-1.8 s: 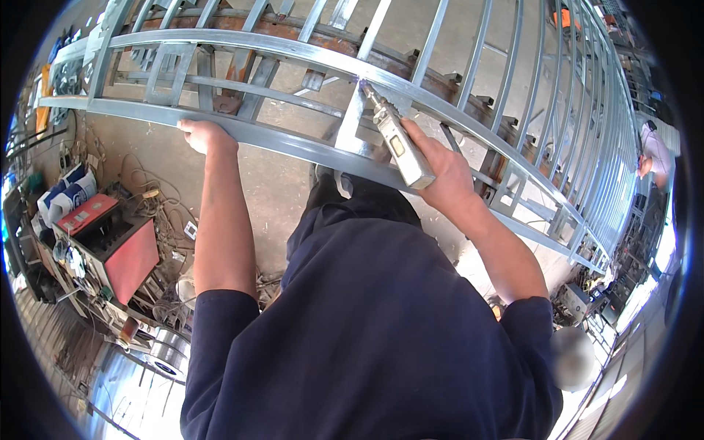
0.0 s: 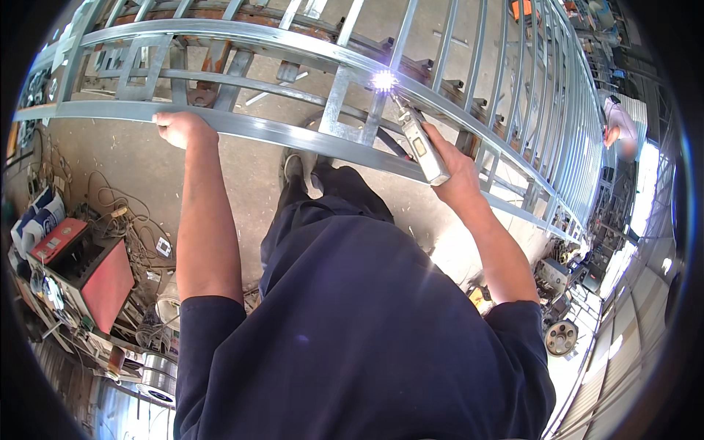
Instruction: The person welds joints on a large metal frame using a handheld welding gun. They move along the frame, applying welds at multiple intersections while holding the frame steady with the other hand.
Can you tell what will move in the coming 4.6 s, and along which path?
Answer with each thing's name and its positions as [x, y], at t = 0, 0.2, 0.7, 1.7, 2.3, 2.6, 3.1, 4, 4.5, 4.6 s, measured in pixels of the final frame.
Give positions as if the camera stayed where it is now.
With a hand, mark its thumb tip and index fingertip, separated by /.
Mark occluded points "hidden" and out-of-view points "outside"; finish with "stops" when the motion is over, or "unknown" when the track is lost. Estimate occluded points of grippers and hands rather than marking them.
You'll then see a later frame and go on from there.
handheld welding gun: [422, 146] [423, 146] [428, 148] [416, 121] [406, 113] [405, 114] [408, 115] [445, 130] stops
black sleeved welding cable with red tape: [392, 143] [391, 143] [391, 146] [487, 177] [485, 158] [483, 159] [486, 161] [503, 174] stops
left hand: [155, 115]/[165, 118] [155, 114]/[164, 117] [154, 115]/[164, 119] [147, 127]/[163, 130] [144, 129]/[162, 133] [144, 128]/[162, 133] [144, 129]/[163, 132] [142, 124]/[163, 135] stops
right hand: [428, 165]/[427, 122] [428, 166]/[427, 122] [432, 165]/[431, 122] [434, 148]/[410, 125] [425, 137]/[401, 125] [422, 137]/[399, 125] [427, 140]/[402, 126] [464, 155]/[443, 142] [460, 157]/[435, 142] [460, 158]/[434, 141]

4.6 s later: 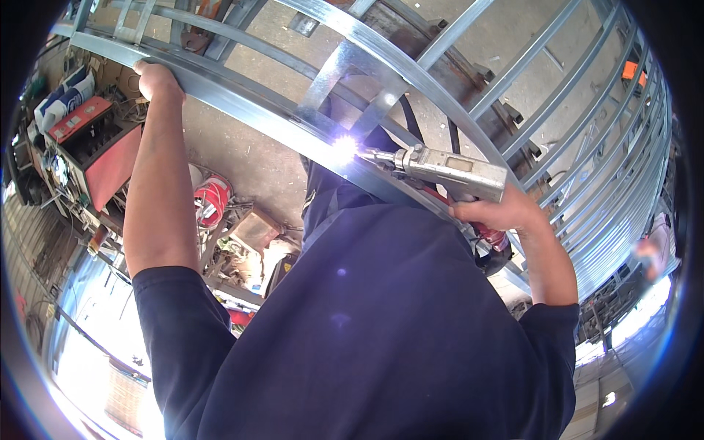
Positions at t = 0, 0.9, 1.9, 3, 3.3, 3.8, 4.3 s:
handheld welding gun: [455, 173] [459, 177] [559, 120] [531, 97] [533, 99] [537, 103] [560, 147]
black sleeved welding cable with red tape: [494, 261] [494, 263] [559, 263] [560, 236] [561, 237] [562, 237] [562, 256]
left hand: [135, 63]/[161, 66] [135, 63]/[161, 66] [162, 78]/[179, 78] [158, 81]/[176, 81] stops
right hand: [455, 215]/[442, 175] [458, 220]/[447, 181] [557, 171]/[549, 149] [530, 141]/[516, 116] [533, 144]/[519, 121] [535, 146]/[523, 125] [555, 186]/[547, 162]

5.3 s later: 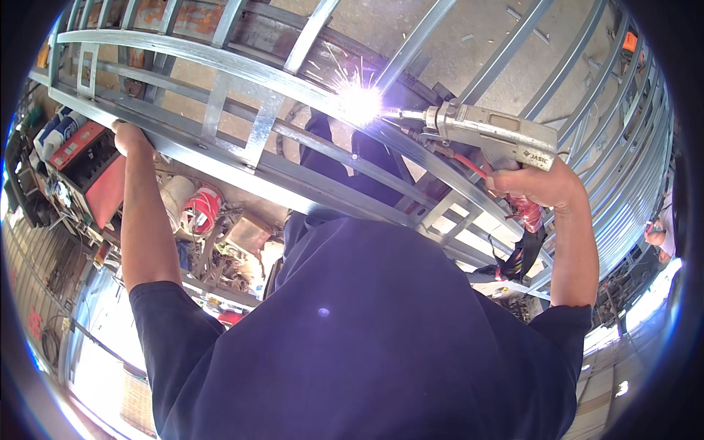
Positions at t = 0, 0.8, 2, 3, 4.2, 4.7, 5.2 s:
handheld welding gun: [497, 133] [510, 141] [521, 173] [523, 178] [521, 176] [524, 178] [545, 198]
black sleeved welding cable with red tape: [515, 266] [515, 270] [526, 280] [528, 277] [525, 277] [525, 278] [527, 284]
left hand: [114, 121]/[132, 122] [114, 120]/[133, 119] [141, 143]/[160, 131] stops
right hand: [493, 184]/[480, 147] [504, 193]/[496, 162] [516, 212]/[503, 184] [519, 216]/[508, 190] [516, 216]/[506, 191] [518, 219]/[509, 194] [534, 233]/[532, 210]

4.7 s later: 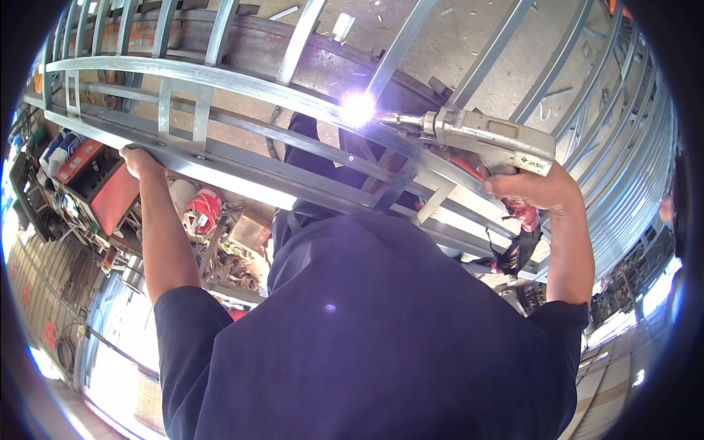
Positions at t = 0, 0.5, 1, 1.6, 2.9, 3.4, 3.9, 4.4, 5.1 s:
handheld welding gun: [495, 136] [533, 163] [526, 174] [524, 171] [527, 182] [516, 241] outside hidden hidden
black sleeved welding cable with red tape: [508, 262] [517, 270] [520, 268] [523, 266] [521, 273] [450, 303] [191, 417] [184, 332] [133, 54]
left hand: [122, 149]/[138, 139] [119, 148]/[139, 137] [131, 154]/[149, 141] [130, 154]/[147, 142] [133, 150]/[149, 136] [143, 145]/[155, 131] [259, 248]/[250, 215] [217, 201]/[211, 190] [165, 206]/[165, 204]
right hand: [491, 187]/[480, 159] [522, 206]/[518, 179] [519, 214]/[515, 190] [515, 212]/[510, 186] [523, 221]/[517, 192] [477, 275]/[485, 249] outside unknown

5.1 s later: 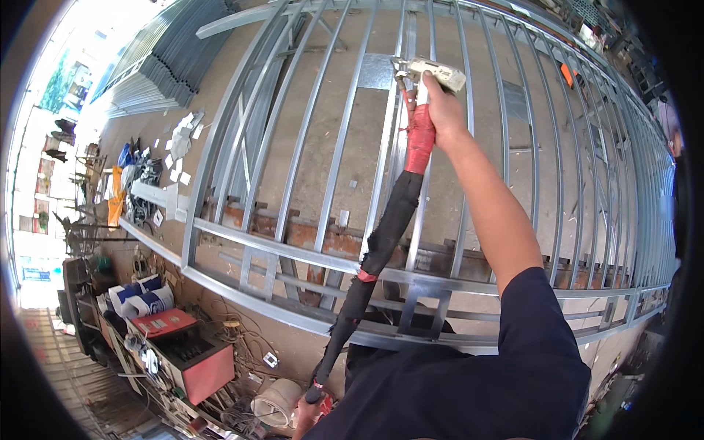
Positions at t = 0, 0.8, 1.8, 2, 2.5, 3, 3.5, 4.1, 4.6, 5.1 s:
handheld welding gun: [432, 75] [398, 64] [396, 64] [397, 65] [406, 87] [397, 93] [396, 92] [395, 93] [396, 94] [407, 76]
black sleeved welding cable with red tape: [372, 264] [342, 216] [344, 218] [345, 220] [354, 267] [354, 274] [353, 270] [353, 271] [356, 273] [357, 260]
left hand: [326, 394]/[323, 392] [321, 376]/[314, 374] [324, 379]/[320, 380] [324, 378]/[320, 378] [319, 395]/[312, 395] [323, 399]/[315, 397] [325, 399]/[315, 398] [324, 398]/[317, 397] [325, 397]/[318, 396] [309, 382]/[304, 379]
right hand: [424, 72]/[416, 80] [389, 61]/[383, 70] [387, 61]/[382, 70] [386, 63]/[382, 72] [399, 88]/[390, 97] [387, 95]/[383, 107] [382, 94]/[380, 106] [382, 95]/[380, 107] [382, 97]/[381, 109] [394, 78]/[393, 88]

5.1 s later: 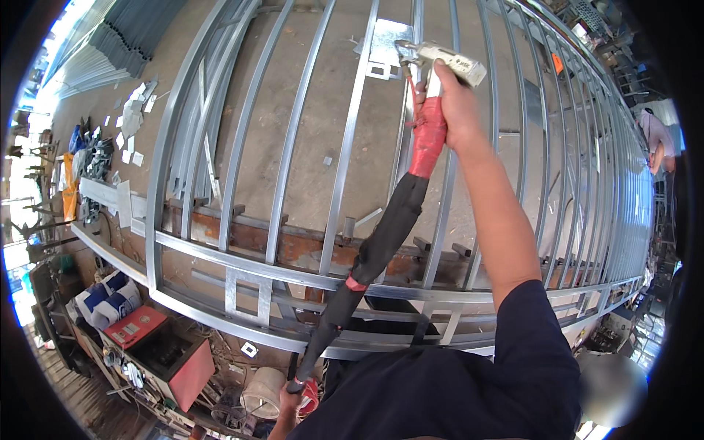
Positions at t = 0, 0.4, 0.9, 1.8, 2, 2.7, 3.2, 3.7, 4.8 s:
handheld welding gun: [449, 63] [442, 31] [412, 21] [411, 26] [415, 24] [415, 62] [416, 64] [416, 70] [413, 36]
black sleeved welding cable with red tape: [362, 272] [374, 232] [369, 230] [371, 235] [370, 238] [368, 285] [373, 288] [370, 290] [356, 269]
left hand: [306, 385]/[300, 382] [304, 375]/[297, 370] [300, 373]/[299, 360] [302, 374]/[299, 360] [299, 373]/[296, 360] [288, 370]/[282, 367] [288, 370]/[284, 361] [289, 369]/[284, 358] [287, 365]/[282, 352]
right hand: [434, 62]/[424, 73] [422, 32]/[426, 41] [398, 32]/[414, 36] [395, 36]/[413, 39] [397, 37]/[413, 40] [400, 73]/[407, 83] [399, 78]/[415, 87] [399, 82]/[411, 91] [398, 47]/[408, 53]

